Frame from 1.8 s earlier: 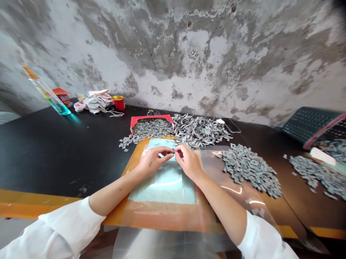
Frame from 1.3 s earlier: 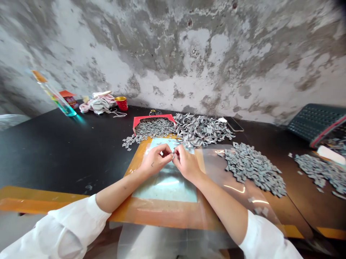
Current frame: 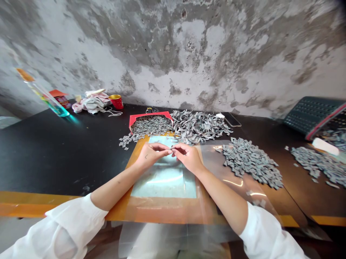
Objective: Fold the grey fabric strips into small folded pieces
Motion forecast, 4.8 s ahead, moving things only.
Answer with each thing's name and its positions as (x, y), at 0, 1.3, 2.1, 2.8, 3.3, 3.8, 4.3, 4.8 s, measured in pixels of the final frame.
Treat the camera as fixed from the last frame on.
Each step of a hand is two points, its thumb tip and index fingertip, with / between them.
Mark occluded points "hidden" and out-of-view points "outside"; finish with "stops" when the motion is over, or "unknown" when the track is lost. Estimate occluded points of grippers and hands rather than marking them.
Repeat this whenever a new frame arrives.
grey fabric strip: hidden (173, 156) (174, 151) (177, 147) (169, 152) (169, 155) stops
left hand: (172, 152)/(170, 151) (141, 139)/(141, 136) (138, 136)/(138, 138) (165, 148)/(165, 148) (167, 152)/(166, 151) (170, 156)/(165, 153) (171, 159)/(167, 155) (169, 155)/(166, 153)
right hand: (174, 150)/(171, 150) (175, 154)/(175, 155) (175, 153)/(172, 152) (177, 145)/(177, 142) (170, 153)/(171, 151) (169, 155)/(173, 154) stops

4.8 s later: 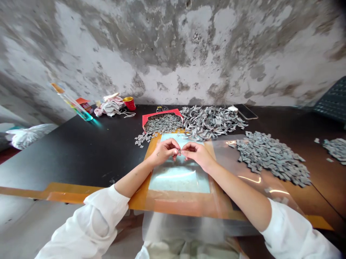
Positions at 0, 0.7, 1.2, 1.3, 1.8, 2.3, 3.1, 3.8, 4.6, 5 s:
right hand: (180, 153)/(183, 152) (180, 156)/(177, 155) (184, 150)/(181, 147) (184, 150)/(180, 148) (182, 153)/(179, 151) (183, 153)/(179, 150) (182, 153)/(179, 151) (184, 151)/(180, 142) (181, 152)/(180, 149) (181, 151)/(179, 149)

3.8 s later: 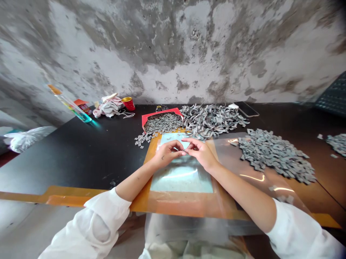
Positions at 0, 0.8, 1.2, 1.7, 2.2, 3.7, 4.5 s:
right hand: (186, 150)/(181, 141) (183, 151)/(182, 148) (183, 150)/(181, 148) (188, 144)/(186, 144) (184, 147)/(184, 147) (184, 148)/(183, 150) (184, 146)/(184, 144)

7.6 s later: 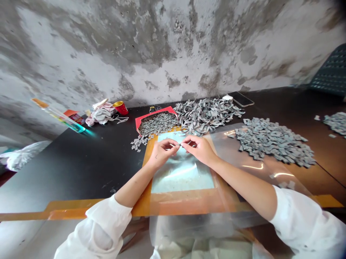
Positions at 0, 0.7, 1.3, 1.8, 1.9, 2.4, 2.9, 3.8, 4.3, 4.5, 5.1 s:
grey fabric strip: hidden hidden (191, 143) (190, 142) (189, 143) (189, 145) (190, 145) (182, 145) (181, 146) (181, 146) (182, 142)
left hand: (180, 147)/(178, 147) (181, 153)/(183, 149) (167, 138)/(165, 128) (165, 123)/(167, 122) (165, 125)/(167, 126) (160, 133)/(166, 130) (169, 137)/(171, 137) (171, 139)/(170, 136) (167, 137)/(167, 136) (166, 136)/(167, 136) (181, 145)/(181, 143)
right hand: (183, 145)/(182, 146) (184, 149)/(184, 150) (204, 135)/(202, 134) (194, 137)/(191, 138) (193, 138)/(191, 139) (192, 144)/(185, 141) (189, 145)/(187, 140) (183, 147)/(183, 145) (182, 147)/(182, 146) (181, 148)/(182, 146) (183, 142)/(185, 142)

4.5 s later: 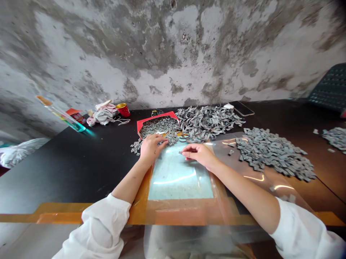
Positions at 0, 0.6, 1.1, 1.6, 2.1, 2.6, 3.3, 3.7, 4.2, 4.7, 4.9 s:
left hand: (167, 141)/(168, 141) (181, 151)/(182, 150) (183, 151)/(181, 147) (181, 151)/(179, 148) (183, 157)/(183, 148) (182, 152)/(180, 140) (178, 146)/(176, 141) (177, 150)/(178, 147) (179, 151)/(178, 151) (180, 153)/(178, 152) (181, 154)/(179, 147)
right hand: (182, 154)/(183, 152) (184, 149)/(185, 148) (183, 150)/(183, 150) (186, 148)/(186, 145) (184, 152)/(185, 146) (183, 151)/(185, 147) (184, 151)/(181, 148) (182, 153)/(178, 150) (184, 151)/(180, 147) (183, 153)/(179, 150) (182, 155)/(179, 152)

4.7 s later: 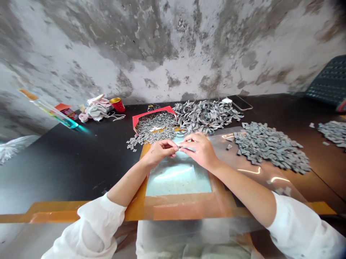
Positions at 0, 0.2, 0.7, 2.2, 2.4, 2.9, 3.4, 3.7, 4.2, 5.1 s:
right hand: (181, 149)/(177, 146) (180, 150)/(176, 147) (180, 149)/(177, 142) (181, 146)/(180, 144) (183, 145)/(182, 142) (181, 148)/(181, 145) (180, 149)/(181, 147) (180, 149)/(182, 147) (179, 149)/(181, 147) (182, 144)/(184, 143)

